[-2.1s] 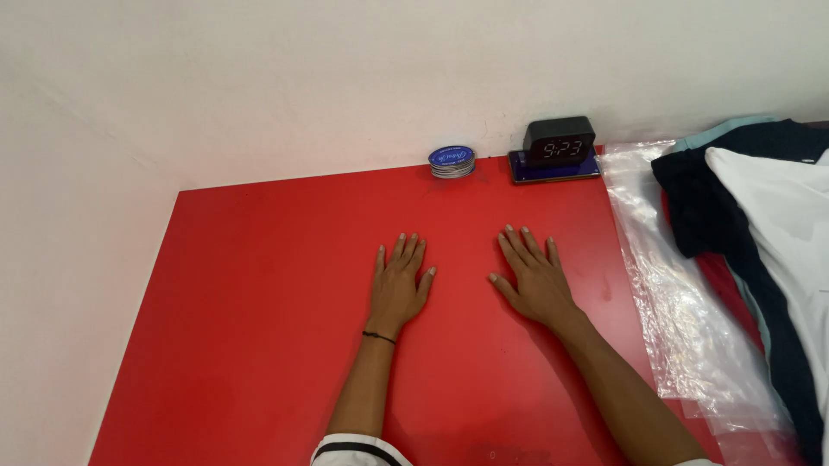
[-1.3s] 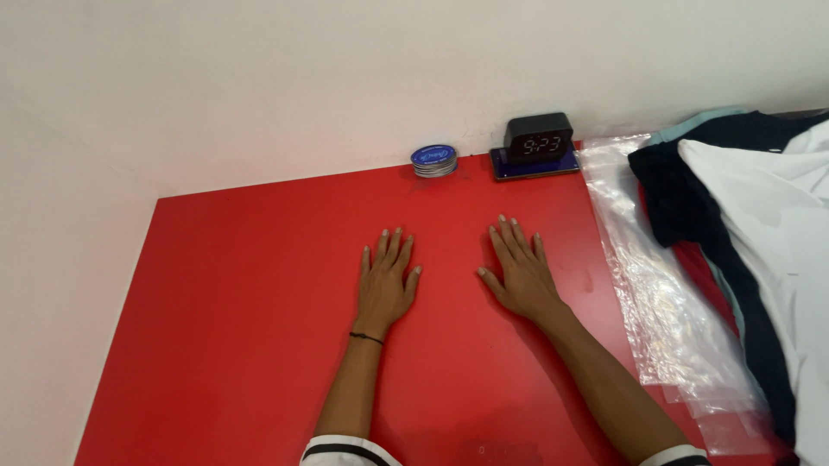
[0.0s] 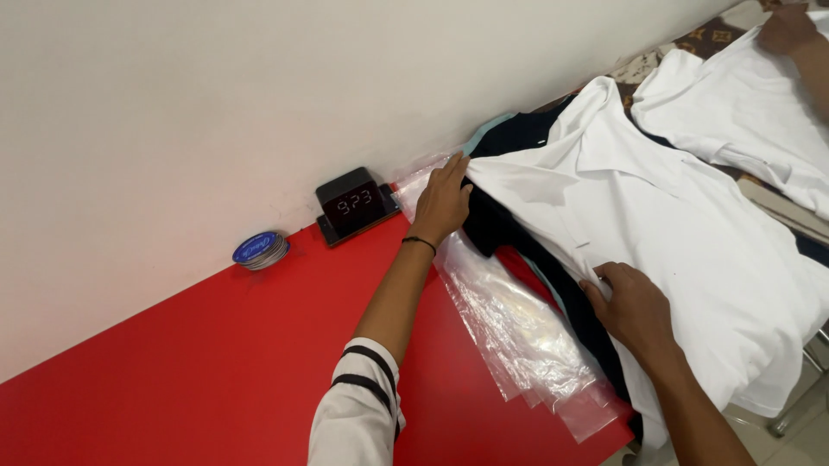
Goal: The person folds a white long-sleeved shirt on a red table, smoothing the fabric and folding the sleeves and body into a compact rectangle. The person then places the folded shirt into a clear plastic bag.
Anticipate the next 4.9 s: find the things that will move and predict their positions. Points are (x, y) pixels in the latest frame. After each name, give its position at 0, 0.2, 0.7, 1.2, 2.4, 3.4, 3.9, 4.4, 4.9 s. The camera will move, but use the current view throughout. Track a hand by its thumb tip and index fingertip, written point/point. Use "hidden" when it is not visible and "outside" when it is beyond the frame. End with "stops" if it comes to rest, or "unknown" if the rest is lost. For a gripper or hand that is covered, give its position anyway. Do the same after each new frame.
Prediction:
white shirt: (674, 246) (683, 238) (674, 242) (570, 302) outside (246, 450) (237, 440) (248, 433) (229, 432)
left hand: (467, 188)/(466, 159) (461, 190)/(478, 176) (455, 139)/(461, 137) (366, 178)/(374, 172) outside (203, 428)/(174, 395) (174, 443)/(139, 421) (173, 445)/(135, 420) (161, 454)/(154, 427)
right hand: (585, 284)/(597, 275) (602, 275)/(615, 272) (599, 275)/(605, 259) (671, 232)/(652, 222) (348, 413)/(349, 410) (348, 347)/(342, 302) (339, 322)/(337, 283) (391, 300)/(399, 250) (381, 291)/(382, 246)

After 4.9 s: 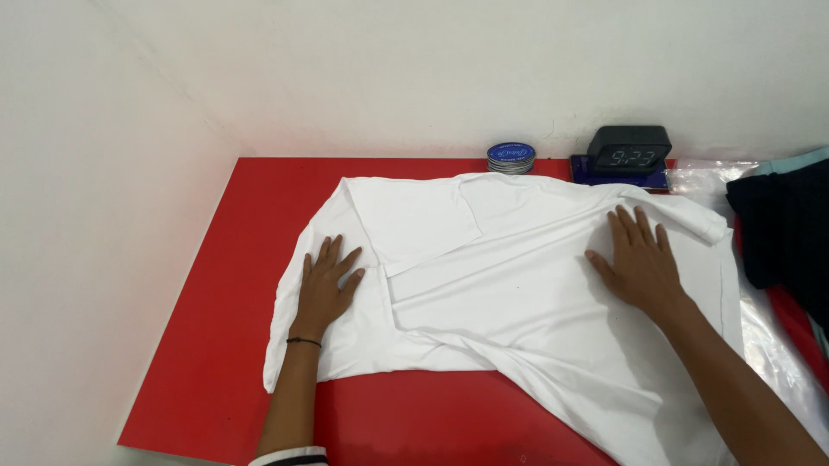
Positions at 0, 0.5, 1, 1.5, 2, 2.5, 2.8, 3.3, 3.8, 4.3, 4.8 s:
white shirt: (516, 287) (516, 290) (518, 290) (514, 286) (507, 279) (505, 277) (506, 276) (508, 276) (504, 275) stops
left hand: (360, 271)/(360, 249) (379, 262)/(375, 271) (364, 186)/(371, 184) (376, 259)/(357, 233) (367, 256)/(350, 229) (368, 256)/(351, 229) (368, 257)/(351, 230) (366, 260)/(351, 234) (362, 261)/(350, 231) stops
right hand: (591, 252)/(614, 212) (566, 319)/(573, 274) (566, 320)/(573, 275) (575, 339)/(594, 286) (574, 303)/(575, 267) (519, 276)/(521, 270) (540, 237)/(538, 235) (567, 131)/(572, 129) (590, 318)/(613, 272) (630, 317)/(635, 285) (615, 291)/(617, 284)

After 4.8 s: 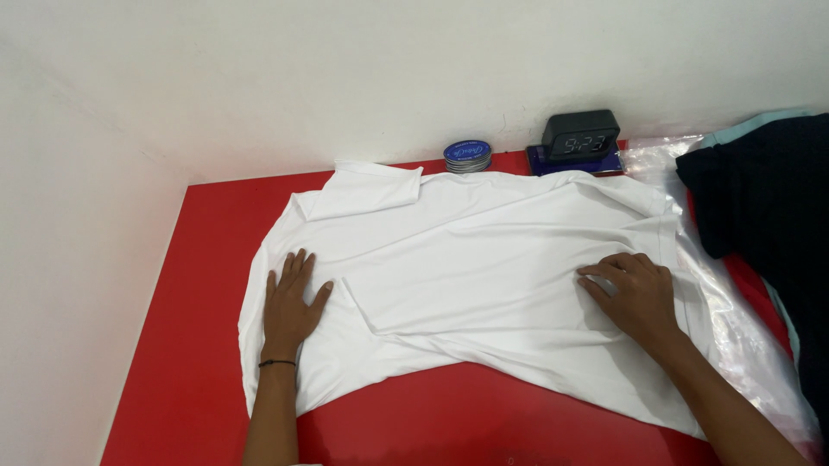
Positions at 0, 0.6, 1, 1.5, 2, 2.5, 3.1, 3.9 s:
left hand: (328, 284)/(312, 255) (331, 283)/(313, 255) (333, 282)/(315, 256) (332, 282)/(314, 256) (328, 291)/(310, 256) (331, 312)/(323, 278) (329, 344)/(325, 352) (320, 323)/(303, 287)
right hand: (585, 279)/(586, 272) (567, 221)/(572, 220) (531, 121)/(531, 118) (543, 190)/(550, 160) (592, 323)/(606, 268) (588, 288)/(586, 255) (583, 340)/(581, 332) (640, 354)/(641, 299)

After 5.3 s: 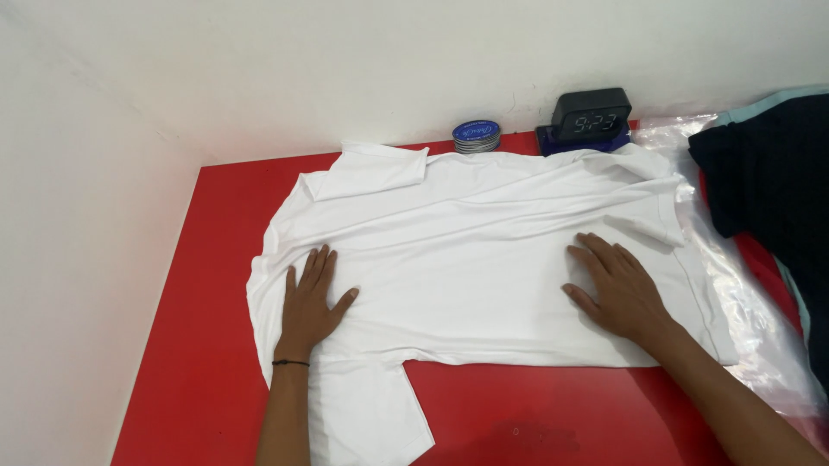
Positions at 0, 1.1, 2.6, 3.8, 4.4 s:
white shirt: (477, 263) (482, 265) (468, 264) (459, 266) (463, 270)
left hand: (359, 287)/(336, 253) (499, 216)/(499, 193) (645, 225)/(647, 196) (590, 232)/(589, 196) (520, 229)/(509, 192)
right hand: (566, 287)/(571, 248) (550, 306)/(555, 262) (598, 322)/(622, 273) stops

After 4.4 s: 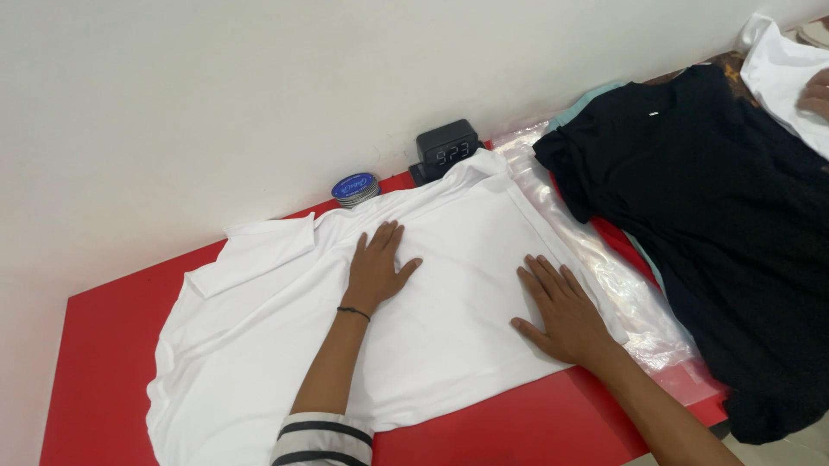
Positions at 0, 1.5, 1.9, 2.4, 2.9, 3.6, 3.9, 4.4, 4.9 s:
left hand: (420, 259)/(402, 228) (270, 366)/(212, 332) (284, 290)/(280, 278) (280, 281)/(262, 266) (251, 391)/(209, 371) (225, 406)/(196, 379) (196, 456)/(209, 443) outside outside
right hand: (511, 320)/(518, 271) (467, 291)/(465, 234) (454, 324)/(443, 263) (454, 330)/(444, 271) (456, 324)/(446, 269) (555, 288)/(552, 246) (601, 328)/(593, 313) (622, 334)/(602, 307) (635, 310)/(614, 308)

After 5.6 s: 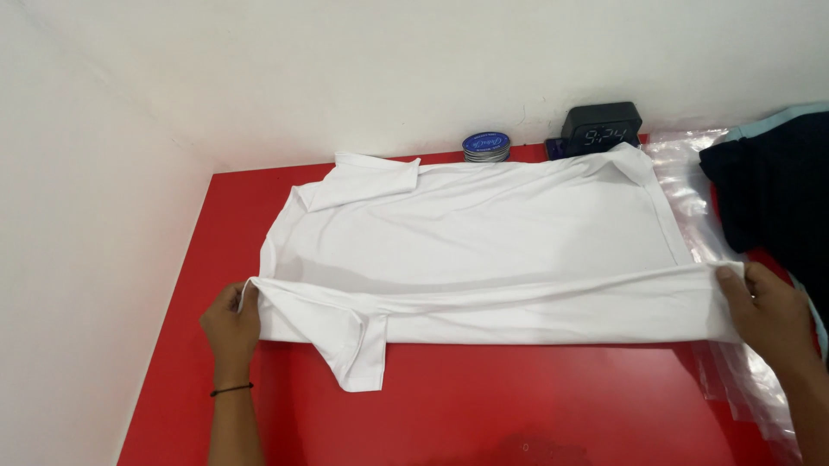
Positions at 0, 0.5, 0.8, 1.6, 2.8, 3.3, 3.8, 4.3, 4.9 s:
left hand: (250, 286)/(257, 289) (274, 271)/(270, 280) (276, 269)/(271, 275) (326, 304)/(321, 322) (299, 254)/(302, 245) (356, 207)/(354, 204) (306, 201)/(308, 181) (350, 236)/(322, 240) (339, 200)/(342, 180)
right hand: (725, 272)/(741, 305) (689, 263)/(703, 275) (690, 259)/(707, 272) (610, 284)/(610, 265) (642, 286)/(634, 260) stops

